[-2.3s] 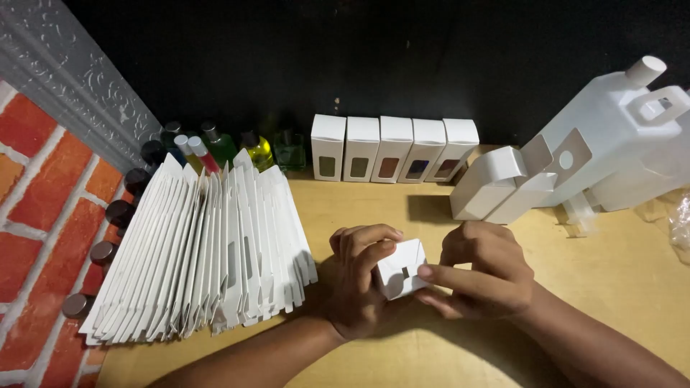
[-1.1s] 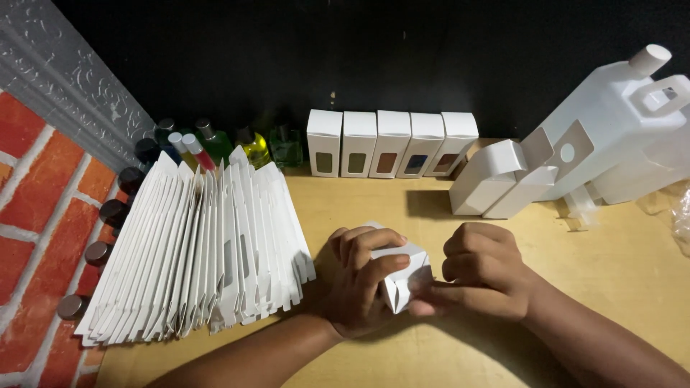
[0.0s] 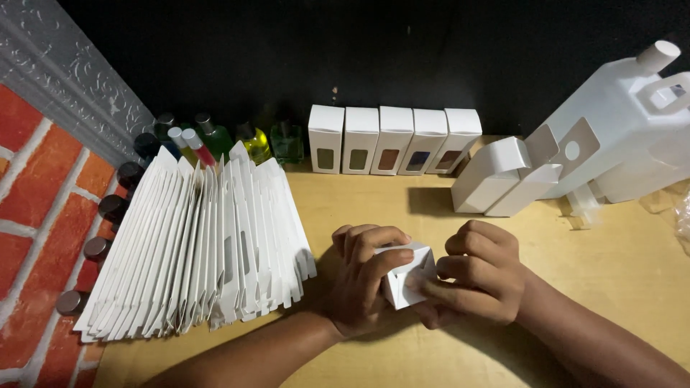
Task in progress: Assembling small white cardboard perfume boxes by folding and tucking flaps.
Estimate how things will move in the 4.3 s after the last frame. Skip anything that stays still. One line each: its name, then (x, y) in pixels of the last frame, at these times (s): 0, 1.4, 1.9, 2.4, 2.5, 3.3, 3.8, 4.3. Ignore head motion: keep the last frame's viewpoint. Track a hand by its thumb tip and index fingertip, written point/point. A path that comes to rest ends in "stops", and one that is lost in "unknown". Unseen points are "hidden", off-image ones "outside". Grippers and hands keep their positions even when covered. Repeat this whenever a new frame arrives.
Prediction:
white cardboard box with round-hole flap: (406, 275) (410, 255) (417, 247) (417, 245) (418, 247) (425, 270) (419, 274) (412, 260)
left hand: (436, 322)/(407, 258) (403, 268)/(381, 222) (416, 278)/(408, 222) (414, 273)/(408, 223) (410, 271)/(409, 227) (426, 302)/(414, 233) (420, 312)/(402, 232) (416, 291)/(392, 225)
right hand: (426, 326)/(420, 279) (431, 282)/(430, 202) (450, 247)/(406, 216) (435, 240)/(403, 220) (435, 240)/(405, 222) (412, 305)/(417, 234) (443, 320)/(445, 269) (437, 290)/(430, 248)

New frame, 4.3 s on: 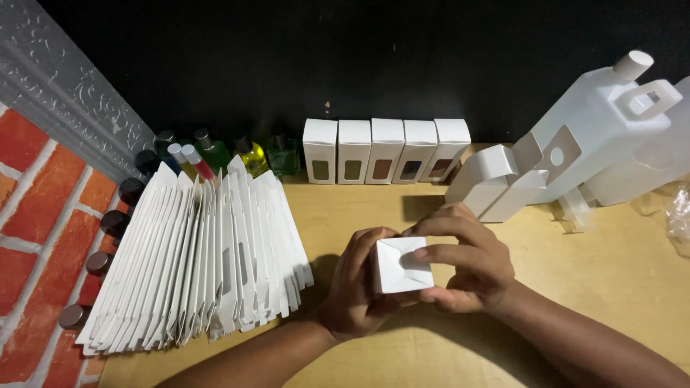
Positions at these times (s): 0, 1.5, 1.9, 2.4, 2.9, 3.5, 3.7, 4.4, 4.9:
white cardboard box with round-hole flap: (402, 266) (411, 284) (412, 286) (411, 284) (413, 288) (419, 260) (420, 261) (410, 225) (399, 234)
left hand: (407, 296)/(383, 232) (399, 327)/(400, 272) (399, 326)/(400, 272) (405, 321)/(399, 269) (408, 321)/(401, 277) (383, 263)/(392, 233) (407, 274)/(395, 244) (403, 258)/(395, 207) (369, 237)/(392, 208)
right hand: (426, 295)/(418, 253) (427, 328)/(424, 285) (428, 331)/(418, 282) (426, 324)/(428, 278) (429, 328)/(424, 288) (437, 200)/(425, 206) (422, 196)/(415, 219) (433, 253)/(431, 208) (404, 258)/(420, 217)

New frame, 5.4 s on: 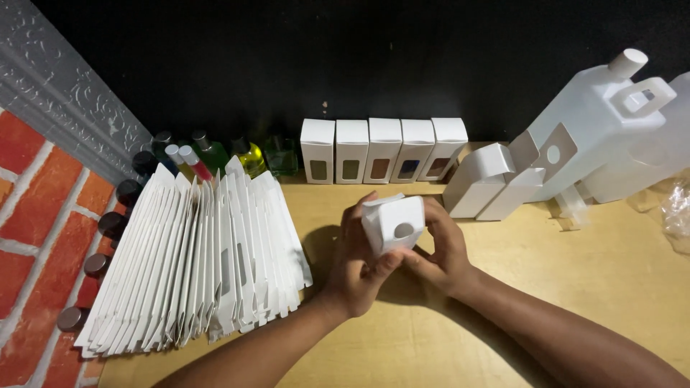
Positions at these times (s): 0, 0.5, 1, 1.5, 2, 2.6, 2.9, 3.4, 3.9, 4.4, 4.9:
white cardboard box with round-hole flap: (392, 224) (400, 216) (411, 216) (451, 183) (456, 174) (455, 179) (443, 178) stops
larger white cardboard box with long flaps: (520, 185) (520, 185) (520, 185) (533, 189) (535, 185) (538, 186) (535, 187) (549, 184) (525, 195) stops
left hand: (400, 255)/(373, 194) (406, 250)/(376, 207) (411, 249)/(393, 211) (446, 212)/(426, 166) (441, 215)/(429, 171) (442, 215)/(417, 173) (448, 214)/(417, 172) (432, 211)/(411, 162) (438, 210)/(414, 169) (429, 209)/(413, 165) (428, 210)/(414, 166)
right hand: (400, 251)/(407, 208) (416, 231)/(431, 185) (540, 210)/(566, 188) (501, 221)/(528, 170) (511, 210)/(527, 173) (505, 212)/(526, 175) (503, 213)/(529, 172) (506, 218)/(526, 171) (534, 222)/(560, 205) (491, 192)/(486, 134) (520, 181)/(479, 158)

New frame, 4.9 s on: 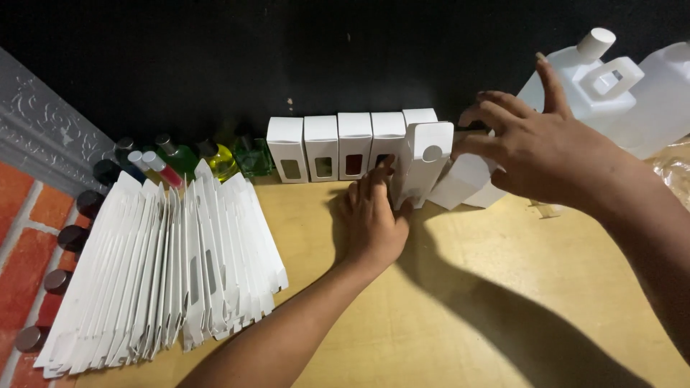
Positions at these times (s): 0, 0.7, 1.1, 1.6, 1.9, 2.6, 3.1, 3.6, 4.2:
small white windowed cardboard box: (459, 181) (456, 189) (457, 185) (454, 185) (457, 184) (451, 195) (446, 175) (454, 175) (453, 174)
right hand: (498, 170)/(456, 148) (485, 182)/(459, 143) (479, 211)/(465, 145) (455, 190)/(483, 149) (466, 184)/(462, 135) (466, 201)/(460, 143) (459, 171)/(467, 144) (462, 178)/(468, 137) (467, 170)/(472, 131)

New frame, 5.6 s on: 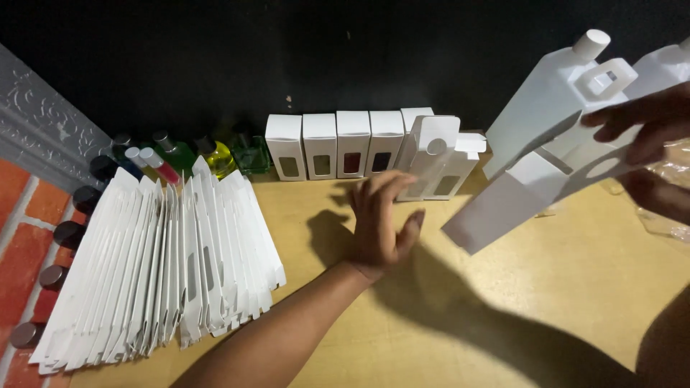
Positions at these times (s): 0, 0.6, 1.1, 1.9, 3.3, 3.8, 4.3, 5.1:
larger white cardboard box with long flaps: (517, 196) (458, 257) (447, 234) (458, 251) (467, 246) (469, 284) (463, 287) (447, 252)
left hand: (418, 211)/(412, 179) (473, 301)/(456, 249) (473, 283)/(447, 183) (471, 310)/(455, 210) (452, 283)/(459, 202) (438, 318)/(481, 226) (450, 324)/(489, 242) (417, 288)/(445, 206)
right hand: (617, 178)/(618, 156) (506, 169)/(479, 146) (544, 270)/(565, 204) (500, 354)/(514, 217) (495, 311)/(526, 268) (559, 370)/(493, 287) (483, 344)/(491, 287) (467, 301)/(508, 312)

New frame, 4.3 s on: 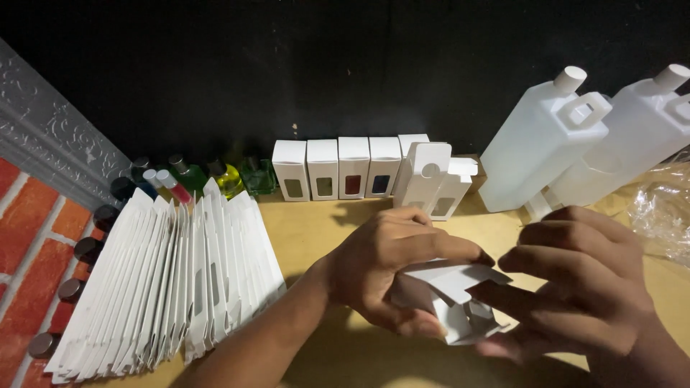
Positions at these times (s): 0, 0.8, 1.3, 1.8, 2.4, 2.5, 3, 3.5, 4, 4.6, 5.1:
larger white cardboard box with long flaps: (453, 299) (437, 265) (433, 260) (425, 268) (431, 258) (429, 265) (442, 284) (450, 278) (444, 280) stops
left hand: (440, 331)/(476, 256) (406, 294)/(435, 222) (415, 278)/(431, 224) (418, 332)/(436, 226) (408, 281)/(427, 245) (399, 308)/(423, 258) (425, 342)/(437, 261) (445, 331)/(445, 256) (426, 336)/(440, 274) (448, 285)/(445, 243) (454, 307)/(459, 238)
right hand: (470, 351)/(478, 297) (456, 311)/(493, 320) (444, 283)/(456, 269) (427, 308)/(447, 280) (426, 298)/(449, 287) (425, 310)/(444, 298) (486, 312)/(471, 298) (461, 286)/(484, 277) (465, 278)/(484, 272) (467, 261)/(482, 271) (471, 265)/(491, 281)

